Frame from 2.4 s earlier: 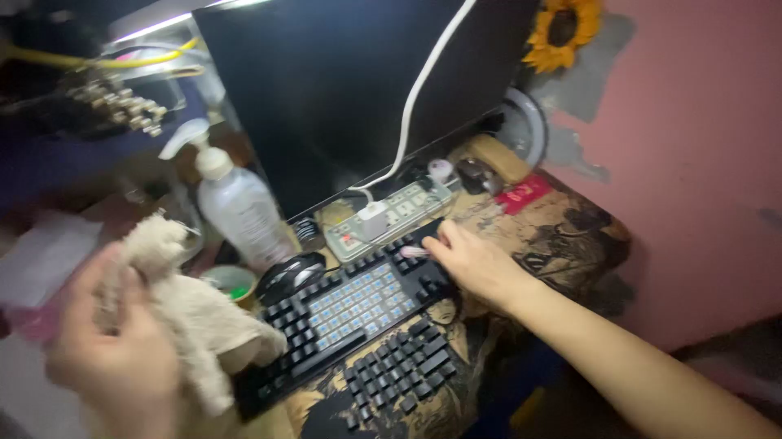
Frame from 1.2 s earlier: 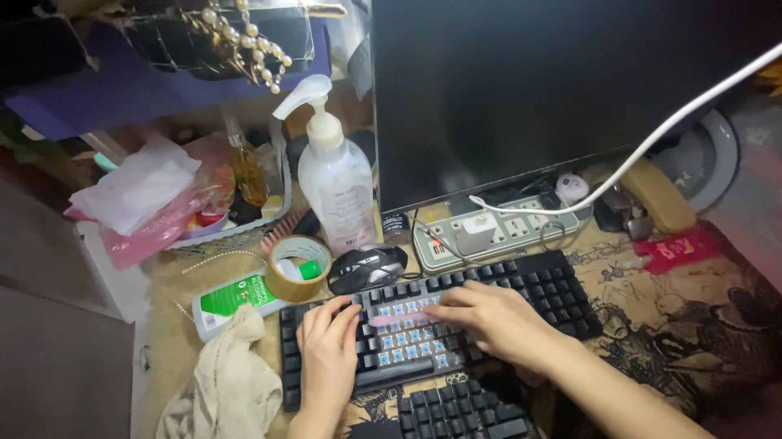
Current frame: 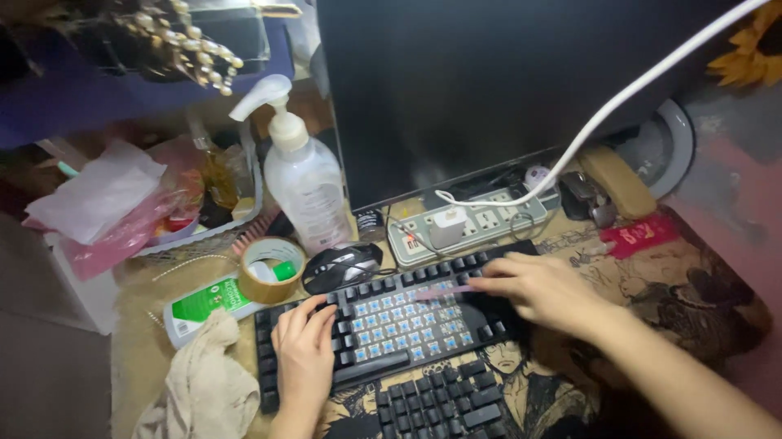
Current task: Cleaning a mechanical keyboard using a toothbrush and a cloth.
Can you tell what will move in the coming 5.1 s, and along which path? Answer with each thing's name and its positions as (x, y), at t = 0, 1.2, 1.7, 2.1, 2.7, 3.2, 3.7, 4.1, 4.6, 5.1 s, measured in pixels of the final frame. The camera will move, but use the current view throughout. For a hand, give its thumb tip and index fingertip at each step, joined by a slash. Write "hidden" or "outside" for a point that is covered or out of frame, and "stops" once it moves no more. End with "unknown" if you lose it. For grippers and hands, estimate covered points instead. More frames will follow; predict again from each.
pink toothbrush: (462, 289) (411, 324) (461, 307) (476, 301) (446, 304) (424, 311) (478, 302) (409, 328) (406, 331) (458, 317)
right hand: (513, 304)/(463, 281) (460, 342)/(414, 314) (517, 329)/(466, 298) (516, 311)/(479, 290) (496, 303)/(456, 290) (465, 314)/(434, 299) (530, 312)/(482, 292) (458, 345)/(419, 320) (462, 340)/(412, 322) (517, 335)/(457, 306)

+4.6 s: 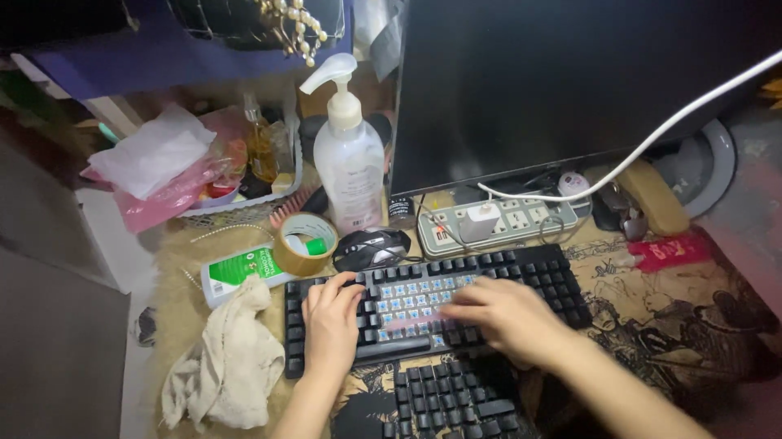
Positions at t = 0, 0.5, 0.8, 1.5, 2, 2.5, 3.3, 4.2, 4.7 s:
pink toothbrush: (434, 318) (485, 311) (532, 306) (431, 324) (429, 325) (451, 306) (449, 309) (480, 319) (463, 310)
left hand: (358, 298)/(360, 290) (357, 301)/(361, 292) (358, 301)/(360, 292) (358, 302)/(361, 294) (359, 300)/(361, 291) (372, 313)/(375, 294) (385, 326)/(384, 315) (400, 330)/(393, 318) (405, 335)/(398, 321)
right hand: (489, 333)/(442, 310) (542, 335)/(486, 300) (589, 320)/(534, 297) (484, 336)/(436, 313) (485, 338)/(438, 314) (509, 320)/(458, 292) (497, 322)/(454, 299) (544, 340)/(482, 304) (517, 330)/(465, 295)

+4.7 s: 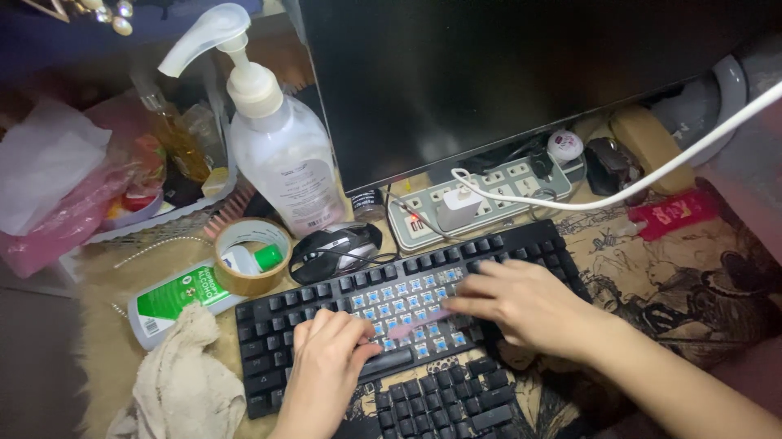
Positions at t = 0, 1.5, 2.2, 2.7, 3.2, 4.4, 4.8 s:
pink toothbrush: (442, 313) (463, 333) (507, 323) (498, 319) (494, 314) (488, 301) (513, 295)
left hand: (378, 350)/(368, 336) (390, 361)/(383, 345) (387, 358)/(381, 346) (397, 355)/(390, 342) (421, 348)/(415, 330) (415, 340)/(409, 326) (417, 335)/(411, 321)
right hand: (505, 330)/(444, 297) (515, 348)/(472, 321) (573, 348)/(508, 310) (558, 331)/(504, 307) (552, 330)/(498, 299) (547, 323)/(497, 291) (572, 319)/(519, 286)

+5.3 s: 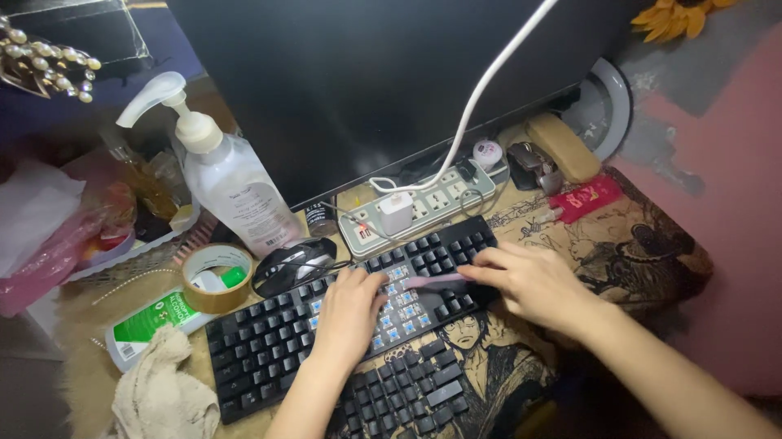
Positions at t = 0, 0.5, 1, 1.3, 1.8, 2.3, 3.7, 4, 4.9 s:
pink toothbrush: (452, 278) (460, 283) (452, 310) (450, 315) (430, 294) (445, 321) (401, 290) (175, 339) (90, 389)
left hand: (383, 298)/(382, 279) (383, 300)/(384, 284) (382, 294)/(391, 286) (391, 291)/(394, 287) (385, 283)/(384, 280) (387, 281)/(383, 279) (323, 252)/(330, 256) (66, 323)/(101, 329) (50, 373)/(58, 367)
right hand: (504, 290)/(463, 269) (497, 304)/(472, 278) (480, 359)/(470, 304) (473, 364)/(464, 310) (447, 341)/(443, 289) (469, 381)/(460, 320) (425, 317)/(408, 293) (200, 360)/(181, 339) (100, 399)/(99, 377)

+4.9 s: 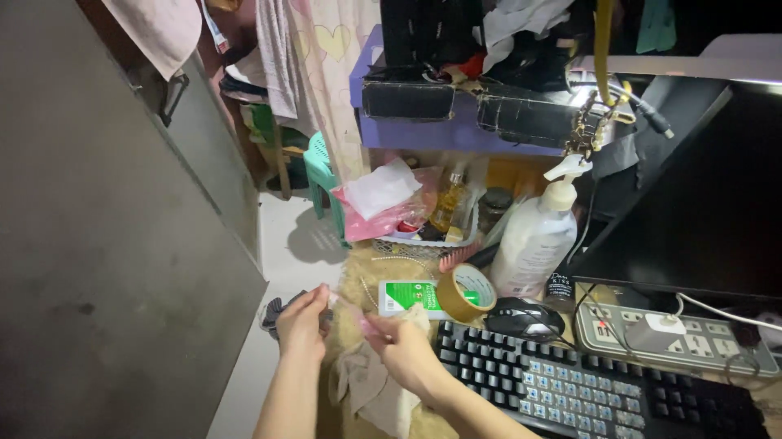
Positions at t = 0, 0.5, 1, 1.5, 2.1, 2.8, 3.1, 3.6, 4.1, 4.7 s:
pink toothbrush: (362, 321) (347, 326) (333, 336) (407, 333) (681, 426) (678, 433) (671, 429) (633, 410) (573, 409) (558, 411)
left hand: (324, 289)/(326, 288) (306, 300)/(309, 297) (280, 293)/(292, 288) (322, 287)/(303, 278) (589, 389)/(592, 384) (575, 393)/(575, 388) (555, 390)/(551, 381) (535, 390)/(526, 387) (541, 390)/(542, 381) (537, 381)/(540, 351)
right hand: (366, 332)/(366, 315) (353, 346)/(342, 341) (343, 349)/(327, 343) (421, 362)/(414, 337) outside/(703, 432) outside outside/(696, 433) outside/(643, 404) outside/(580, 417) outside/(563, 429)

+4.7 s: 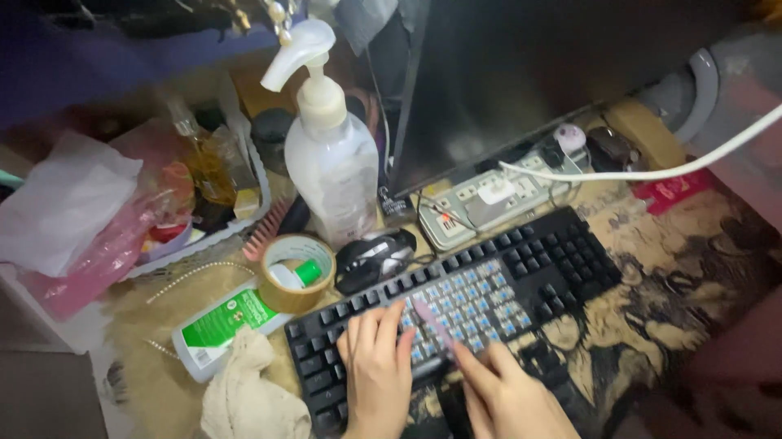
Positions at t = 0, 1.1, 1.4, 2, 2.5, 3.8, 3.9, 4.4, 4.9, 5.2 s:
pink toothbrush: (441, 335) (464, 335) (469, 338) (473, 330) (482, 326) (500, 315) (489, 313) (506, 309) (511, 316) (510, 315)
left hand: (410, 332)/(398, 301) (419, 340)/(413, 319) (419, 340)/(415, 323) (429, 332)/(424, 317) stops
right hand: (468, 392)/(452, 349) (487, 387)/(467, 341) (491, 384)/(471, 340) (498, 383)/(477, 335) (504, 365)/(486, 323) (524, 359)/(505, 320) (512, 356)/(490, 312) (532, 358)/(512, 316) (535, 364)/(510, 311) (536, 367)/(514, 318)

